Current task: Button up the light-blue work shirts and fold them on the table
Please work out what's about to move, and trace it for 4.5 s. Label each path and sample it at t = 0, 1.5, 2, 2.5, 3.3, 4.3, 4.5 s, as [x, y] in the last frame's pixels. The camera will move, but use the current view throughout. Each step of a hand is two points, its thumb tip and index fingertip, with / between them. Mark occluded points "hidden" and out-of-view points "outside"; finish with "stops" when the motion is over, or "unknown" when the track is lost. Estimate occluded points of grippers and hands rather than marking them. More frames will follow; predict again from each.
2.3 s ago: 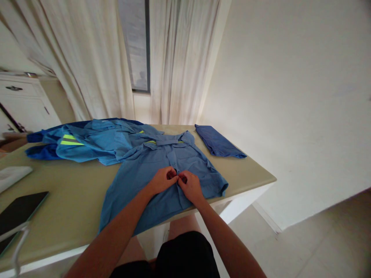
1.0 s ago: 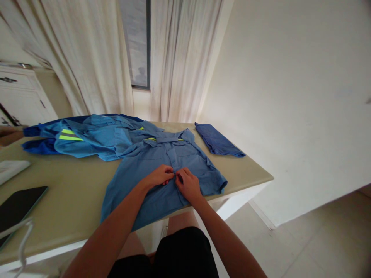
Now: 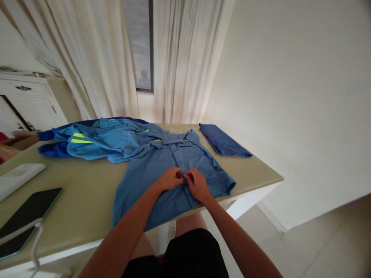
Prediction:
light-blue work shirt: [173, 173] [172, 174] [173, 175] [173, 180] [175, 183] stops
left hand: [183, 180]/[180, 180] [180, 179]/[179, 178] [184, 177]/[180, 180] [155, 208]/[154, 190] [140, 184]/[135, 175] unknown
right hand: [186, 175]/[185, 177] [184, 176]/[183, 177] [186, 173]/[186, 175] [191, 206]/[192, 188] [160, 160]/[163, 150] [161, 160]/[159, 151] [163, 155]/[158, 152]

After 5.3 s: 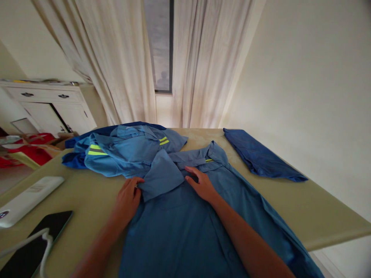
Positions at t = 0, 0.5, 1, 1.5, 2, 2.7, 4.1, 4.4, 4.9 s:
light-blue work shirt: [194, 208] [191, 210] [198, 218] [195, 211] [198, 207] [197, 212] stops
left hand: [137, 187]/[142, 182] [137, 189]/[143, 183] [133, 188]/[139, 183] [157, 187]/[159, 175] [195, 171]/[193, 162] [200, 152]/[200, 153] [201, 163]/[201, 155] [204, 166]/[206, 155] [198, 151]/[197, 151]
right hand: [186, 177]/[184, 167] [178, 193]/[172, 182] [173, 187]/[179, 193] [218, 162]/[224, 154] [230, 151]/[229, 153] [217, 175]/[212, 178] [235, 170]/[227, 165] [240, 174]/[230, 167] [232, 168]/[224, 168]

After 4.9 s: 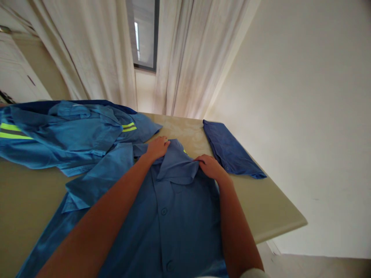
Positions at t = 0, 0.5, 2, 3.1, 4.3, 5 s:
light-blue work shirt: [152, 208] [149, 204] [162, 240] [151, 204] [149, 224] [149, 217]
left hand: [168, 142]/[168, 142] [176, 143]/[171, 145] outside [66, 205]/[69, 190] [82, 200]/[82, 191] [96, 189]/[86, 187]
right hand: [200, 163]/[192, 163] [189, 169]/[193, 164] outside/[247, 268] [220, 174]/[222, 173] [213, 176]/[211, 175] [204, 178]/[210, 180]

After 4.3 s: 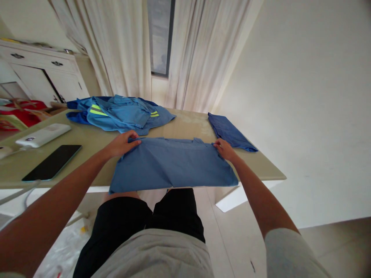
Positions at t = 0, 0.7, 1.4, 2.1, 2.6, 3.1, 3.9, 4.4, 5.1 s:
light-blue work shirt: [174, 164] [172, 163] [173, 160] [175, 167] [172, 170] [169, 171] [240, 133] [234, 130] [234, 130]
light-blue work shirt with logo: [126, 114] [126, 114] [126, 114] [126, 114] [126, 114] [126, 114] [126, 114] [126, 115] [156, 134]
left hand: [141, 141]/[138, 141] [142, 144]/[137, 142] [118, 186]/[113, 184] [120, 173]/[118, 171] [144, 145]/[140, 137] [159, 149]/[158, 149] unknown
right hand: [215, 145]/[213, 145] [208, 146]/[212, 148] [225, 169]/[228, 169] [228, 161]/[230, 162] [211, 149]/[214, 148] [208, 150]/[209, 146] [241, 103]/[249, 96] [204, 140]/[204, 137] [173, 139]/[171, 137]

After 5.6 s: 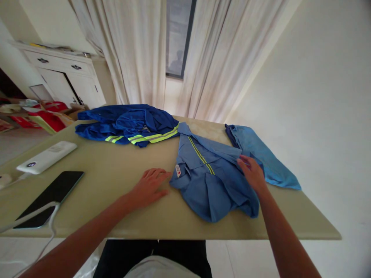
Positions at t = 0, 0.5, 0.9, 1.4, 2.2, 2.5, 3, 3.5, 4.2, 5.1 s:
light-blue work shirt with logo: [214, 176] [208, 185] [190, 195] [182, 162] [181, 146] [179, 150] [184, 181] [178, 181] [178, 179] [182, 176]
left hand: [167, 189]/[171, 174] [163, 187]/[165, 188] [149, 175]/[137, 170] [169, 129]/[171, 124] [156, 171]/[156, 161] [157, 179]/[156, 185] [168, 165]/[165, 156] [169, 159]/[170, 151] [181, 166]/[185, 165] [189, 181]/[191, 175]
right hand: [238, 160]/[239, 155] [217, 178]/[212, 177] [195, 166]/[193, 158] [218, 149]/[222, 144] [236, 166]/[239, 166] [236, 170]/[236, 168] [230, 174]/[230, 167] [211, 189]/[214, 173] [196, 201]/[203, 202] [195, 178]/[196, 178]

